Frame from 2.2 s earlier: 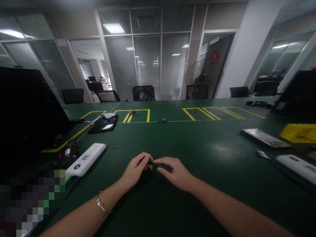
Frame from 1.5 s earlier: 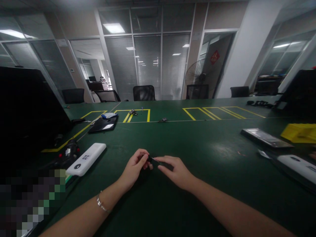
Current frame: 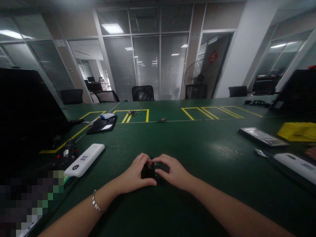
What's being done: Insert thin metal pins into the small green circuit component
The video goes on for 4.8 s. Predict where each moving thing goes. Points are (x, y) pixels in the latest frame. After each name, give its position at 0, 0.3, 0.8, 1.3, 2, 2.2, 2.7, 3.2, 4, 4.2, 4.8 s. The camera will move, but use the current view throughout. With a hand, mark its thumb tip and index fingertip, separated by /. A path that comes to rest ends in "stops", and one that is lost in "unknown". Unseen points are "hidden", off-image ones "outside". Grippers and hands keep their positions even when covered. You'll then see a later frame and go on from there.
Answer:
small black and green circuit component: (148, 172) (149, 171) (148, 167) (148, 166) (149, 168) (148, 168) (151, 165) (153, 167) (149, 159) (149, 159) (148, 156)
left hand: (157, 184)/(155, 168) (157, 184)/(156, 169) (153, 175)/(154, 163) (156, 173)/(154, 161) (158, 176)/(156, 165) (158, 176)/(156, 165) (155, 169)/(155, 165) (156, 169)/(153, 164) (151, 162)/(151, 155) (151, 162)/(153, 154) (148, 157)/(148, 155)
right hand: (157, 171)/(152, 163) (155, 179)/(151, 159) (158, 173)/(153, 156) (156, 171)/(153, 155) (157, 171)/(152, 158) (156, 172)/(152, 158) (156, 172)/(151, 159) (157, 170)/(153, 158) (159, 164)/(155, 156) (159, 164)/(153, 157) (159, 165)/(152, 157)

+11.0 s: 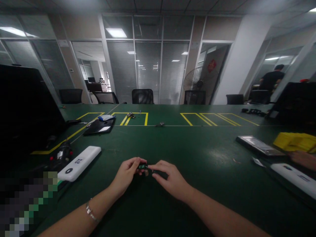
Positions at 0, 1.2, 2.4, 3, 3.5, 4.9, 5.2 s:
left hand: (142, 159)/(147, 162) (146, 165)/(148, 162) (147, 168)/(148, 162) (146, 169)/(148, 164) (146, 170)/(148, 165) (147, 167)/(144, 159) (149, 171)/(146, 163)
right hand: (155, 175)/(147, 167) (155, 172)/(149, 164) (155, 173)/(149, 164) (155, 175)/(149, 166) (156, 175)/(149, 169) (155, 172)/(151, 174) (155, 171)/(151, 173)

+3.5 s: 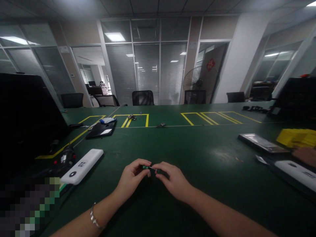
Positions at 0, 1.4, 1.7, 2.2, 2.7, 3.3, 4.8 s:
left hand: (148, 170)/(150, 165) (148, 168)/(145, 160) (151, 172)/(148, 164) (149, 169)/(153, 159) (149, 169)/(154, 163) (149, 171)/(153, 167) (149, 171)/(153, 167)

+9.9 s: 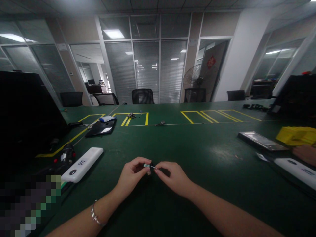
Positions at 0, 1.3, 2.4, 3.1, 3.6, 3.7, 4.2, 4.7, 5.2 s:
small black and green circuit component: (148, 165) (149, 166) (153, 176) (149, 177) (147, 163) (146, 161) (145, 162) (150, 167) (150, 170)
left hand: (150, 168)/(151, 163) (149, 169)/(151, 163) (154, 177)/(157, 181) (155, 184)/(154, 175) (148, 162)/(149, 160) (144, 158)/(149, 159) (146, 160)/(150, 157) (151, 170)/(155, 163) (155, 176)/(160, 163)
right hand: (156, 171)/(152, 172) (157, 173)/(151, 172) (157, 169)/(154, 172) (159, 177)/(153, 171) (158, 177)/(152, 172) (158, 177)/(152, 173) (160, 171)/(156, 171) (159, 172)/(156, 171) (157, 171)/(155, 171)

